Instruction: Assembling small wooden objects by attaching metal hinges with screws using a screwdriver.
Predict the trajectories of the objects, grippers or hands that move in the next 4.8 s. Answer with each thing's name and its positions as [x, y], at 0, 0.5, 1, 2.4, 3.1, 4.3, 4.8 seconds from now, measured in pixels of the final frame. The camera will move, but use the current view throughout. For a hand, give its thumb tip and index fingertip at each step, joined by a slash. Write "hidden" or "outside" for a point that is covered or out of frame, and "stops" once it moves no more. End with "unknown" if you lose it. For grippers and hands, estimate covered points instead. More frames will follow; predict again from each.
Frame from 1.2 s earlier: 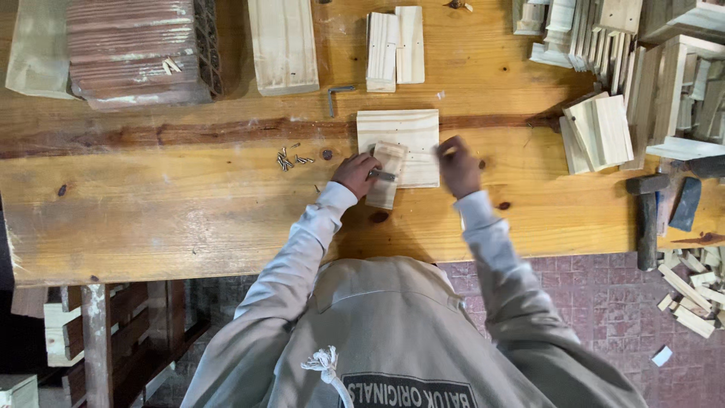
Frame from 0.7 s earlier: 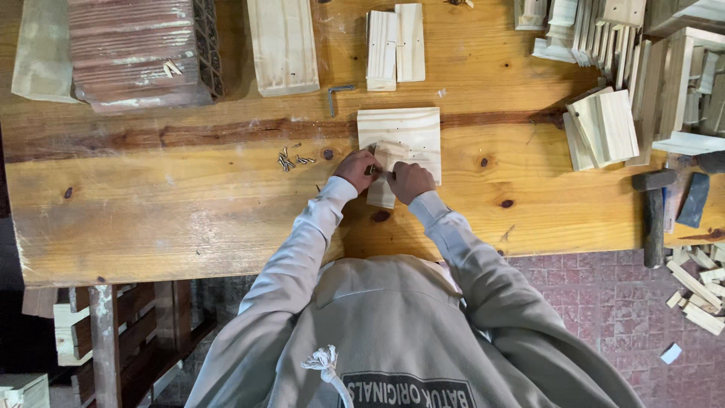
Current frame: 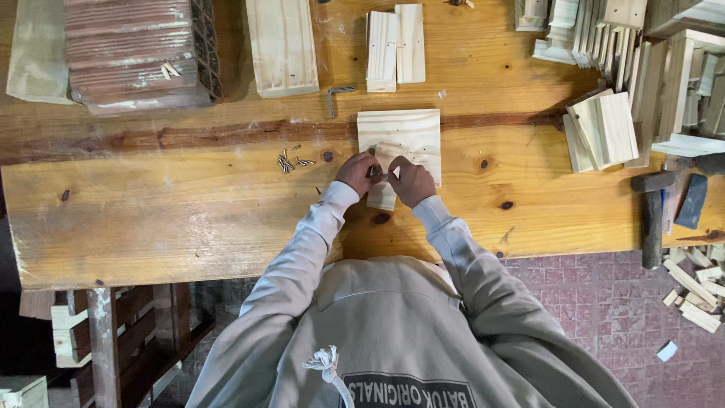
small metal hinge bracket: [381, 177] [379, 179] [376, 180] [374, 181] [353, 114] [337, 98] [339, 100]
left hand: [383, 179]/[379, 172] [387, 168]/[384, 164] [337, 160]/[335, 158] [373, 179]/[367, 161] [337, 133]/[332, 129] [335, 130]/[326, 119] [394, 184]/[364, 164]
right hand: [392, 175]/[395, 171] [390, 160]/[391, 163] [387, 173]/[389, 173] [376, 200]/[385, 204] [361, 116]/[362, 115] [339, 96]/[352, 93] [433, 119]/[435, 119]

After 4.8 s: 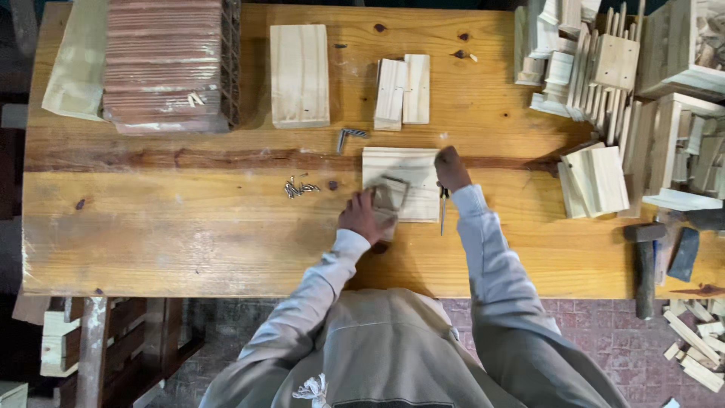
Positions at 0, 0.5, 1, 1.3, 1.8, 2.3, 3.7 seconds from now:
small wooden plank with screw holes: [389, 204] [402, 176] [418, 102] [415, 99] [418, 105] stops
yellow and black screwdriver: [443, 202] [452, 216] [455, 206] [455, 204] [468, 195] stops
square wooden board with holes: [402, 184] [402, 184] [402, 184] [402, 184] [405, 184] [414, 178] [415, 176]
left hand: [395, 217]/[368, 195] [418, 192]/[395, 161] [434, 118]/[415, 87] [441, 109]/[416, 86] [392, 226]/[372, 184] [388, 215]/[380, 182] [369, 266]/[368, 257]
right hand: [436, 158]/[438, 158] [449, 181]/[451, 178] [444, 198]/[455, 174] [444, 200]/[456, 173] [428, 229]/[435, 192] [447, 219]/[444, 188] [408, 283]/[410, 283]

